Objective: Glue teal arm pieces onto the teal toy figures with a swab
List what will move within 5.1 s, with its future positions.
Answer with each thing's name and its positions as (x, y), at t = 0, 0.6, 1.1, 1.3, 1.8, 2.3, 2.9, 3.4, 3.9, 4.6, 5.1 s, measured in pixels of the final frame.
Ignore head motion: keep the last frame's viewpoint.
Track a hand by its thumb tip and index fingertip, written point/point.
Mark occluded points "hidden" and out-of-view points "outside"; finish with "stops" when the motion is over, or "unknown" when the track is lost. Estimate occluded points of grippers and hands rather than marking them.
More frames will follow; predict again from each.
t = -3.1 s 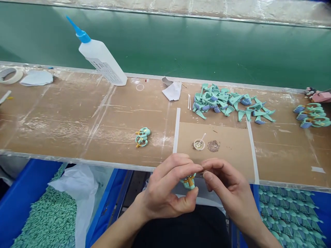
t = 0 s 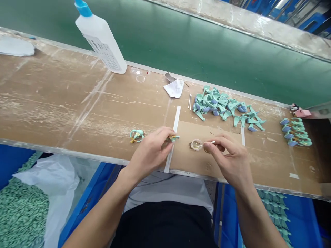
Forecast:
teal toy figure: (173, 138) (181, 157) (183, 158) (184, 158) (184, 159) (185, 160) (186, 160) (186, 160) (186, 160) (187, 161) (185, 159)
white glue swab: (206, 144) (200, 147) (210, 146) (206, 153) (204, 154) (205, 155) (207, 154) (206, 156) (207, 156) (210, 143) (201, 138)
left hand: (172, 142)/(176, 140) (180, 154)/(188, 154) (189, 158)/(192, 158) (190, 159)/(192, 159) (191, 159)/(192, 159) (193, 160)/(194, 158) (194, 160)/(195, 159) (194, 161)/(195, 160) (194, 161)/(196, 160) (192, 162)/(195, 160) (192, 159)/(193, 158)
right hand: (205, 143)/(205, 149) (207, 149)/(201, 152) (210, 147)/(207, 149) (209, 152)/(206, 154) (203, 153)/(202, 159) (207, 153)/(205, 161) (208, 151)/(206, 160) (206, 153)/(205, 162) (208, 153)/(207, 161) (208, 142)/(208, 148) (237, 123)/(234, 117)

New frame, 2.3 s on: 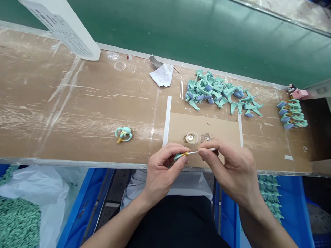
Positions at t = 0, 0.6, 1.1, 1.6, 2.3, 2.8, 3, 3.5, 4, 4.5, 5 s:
teal toy figure: (181, 156) (183, 155) (183, 155) (183, 156) (185, 156) (186, 153) (189, 152) (195, 152) (190, 158) (192, 165) (201, 167)
white glue swab: (202, 151) (204, 150) (203, 153) (204, 152) (206, 136) (196, 132) stops
teal toy limb piece: (234, 107) (234, 107) (234, 107) (234, 107) (234, 107) (235, 105) (237, 108) (225, 127) (204, 163) (202, 173) (205, 177)
left hand: (189, 157)/(190, 154) (190, 156)/(191, 156) (190, 157)/(191, 156) (190, 158)/(192, 156) (188, 159)/(191, 156) (187, 155)/(189, 155) (186, 155)/(187, 154) (187, 155)/(188, 154) (190, 158)/(193, 156) (192, 165)/(200, 161) (193, 167)/(205, 166)
right hand: (203, 149)/(202, 158) (204, 146)/(203, 157) (203, 149)/(202, 159) (205, 149)/(205, 158) (205, 135)/(205, 142) (235, 110)/(231, 104) (234, 111)/(228, 107) (227, 125)/(223, 120) (208, 156)/(206, 157) (202, 162)/(201, 169) (206, 164)/(208, 175)

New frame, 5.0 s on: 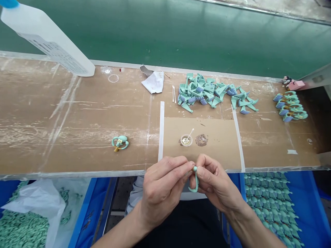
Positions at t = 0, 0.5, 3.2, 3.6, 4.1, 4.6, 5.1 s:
teal toy figure: (188, 171) (181, 174) (294, 125) stops
teal toy figure: (120, 143) (120, 143) (117, 144) (123, 146) (155, 153) (157, 151) (168, 155)
white glue swab: (190, 134) (190, 134) (190, 134) (188, 137) (194, 140) (191, 144) (198, 144)
teal toy limb piece: (195, 180) (191, 183) (285, 126) stops
left hand: (187, 171)/(196, 169) (188, 179)/(193, 172) (121, 141)/(120, 137) (135, 147)/(125, 141) (160, 148)/(159, 142) (162, 149)/(165, 146) (176, 155)/(178, 153)
right hand: (197, 167)/(201, 178) (191, 177)/(196, 185) (236, 131)/(240, 122) (186, 136)/(186, 142) (195, 139)/(196, 145) (198, 147)/(193, 152) (202, 144)/(201, 146)

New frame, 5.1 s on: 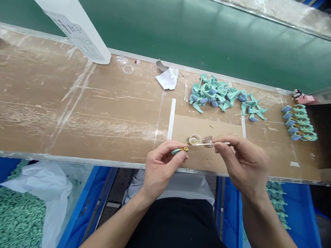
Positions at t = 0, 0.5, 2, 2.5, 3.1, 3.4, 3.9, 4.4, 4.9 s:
teal toy figure: (180, 151) (182, 153) (183, 153) (183, 153) (184, 154) stops
white glue swab: (210, 144) (203, 150) (204, 149) (203, 149) (205, 152) (205, 150) (205, 150) (209, 151) (206, 154)
left hand: (186, 152)/(188, 150) (191, 156)/(192, 152) (190, 153)/(191, 155) (191, 154)/(192, 155) (193, 155)/(193, 156) (192, 155)/(192, 155) (192, 157)/(194, 156) stops
right hand: (215, 144)/(214, 146) (207, 147)/(207, 155) (206, 146)/(205, 153) (205, 147)/(203, 155) (207, 148)/(205, 156) (208, 146)/(206, 156) (207, 146)/(205, 155) (210, 149)/(209, 155) (207, 150)/(206, 158)

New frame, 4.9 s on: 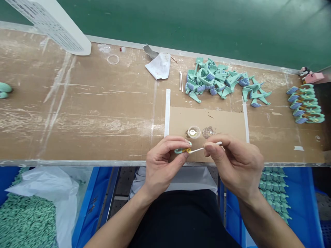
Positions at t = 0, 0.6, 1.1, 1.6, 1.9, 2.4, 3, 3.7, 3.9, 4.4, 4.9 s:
teal toy figure: (183, 150) (182, 150) (182, 150) (182, 146) (181, 147) (176, 148) (176, 151) (188, 155) (189, 156) (195, 161) (195, 161)
white glue swab: (205, 147) (205, 147) (215, 142) (197, 125) stops
teal toy limb piece: (226, 92) (226, 92) (226, 92) (226, 92) (226, 92) (223, 94) (225, 121) (203, 164) (203, 166) (207, 172) (206, 172)
left hand: (189, 152)/(192, 150) (190, 153)/(192, 150) (190, 152)/(191, 149) (188, 148)/(190, 149) (185, 149)/(188, 149) (178, 142)/(179, 141) (183, 145)/(182, 142) (194, 156)/(195, 152) (195, 156)/(197, 152) (194, 161)/(205, 159) (195, 160)/(204, 159)
right hand: (205, 143)/(205, 152) (205, 142)/(204, 152) (218, 137)/(215, 144) (226, 111)/(221, 118) (236, 107)/(230, 115) (221, 100)/(218, 95) (228, 118)/(224, 113) (202, 154)/(205, 156) (201, 155)/(204, 157) (205, 156)/(206, 165) (203, 156)/(205, 166)

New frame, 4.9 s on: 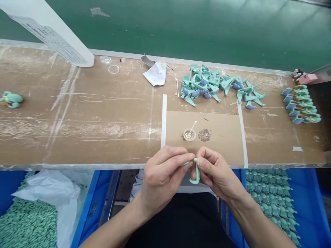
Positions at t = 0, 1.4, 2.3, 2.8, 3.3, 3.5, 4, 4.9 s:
teal toy figure: (187, 163) (234, 166) hidden hidden hidden outside hidden hidden
teal toy figure: (12, 100) hidden hidden outside (15, 97) (93, 112) (172, 149) (175, 150)
white glue swab: (192, 128) (192, 128) (192, 128) (192, 128) (192, 128) (192, 128) (192, 135) (192, 139)
teal toy limb piece: (197, 173) (226, 190) hidden hidden (318, 132) (318, 132) hidden hidden
left hand: (189, 162)/(197, 160) (186, 163)/(188, 138) (176, 163)/(180, 144) (9, 108)/outside (42, 94)/(36, 92) (108, 115)/(97, 97) (178, 151)/(175, 144) (178, 151)/(181, 148)
right hand: (196, 158)/(199, 168) (199, 173)/(198, 171) unknown

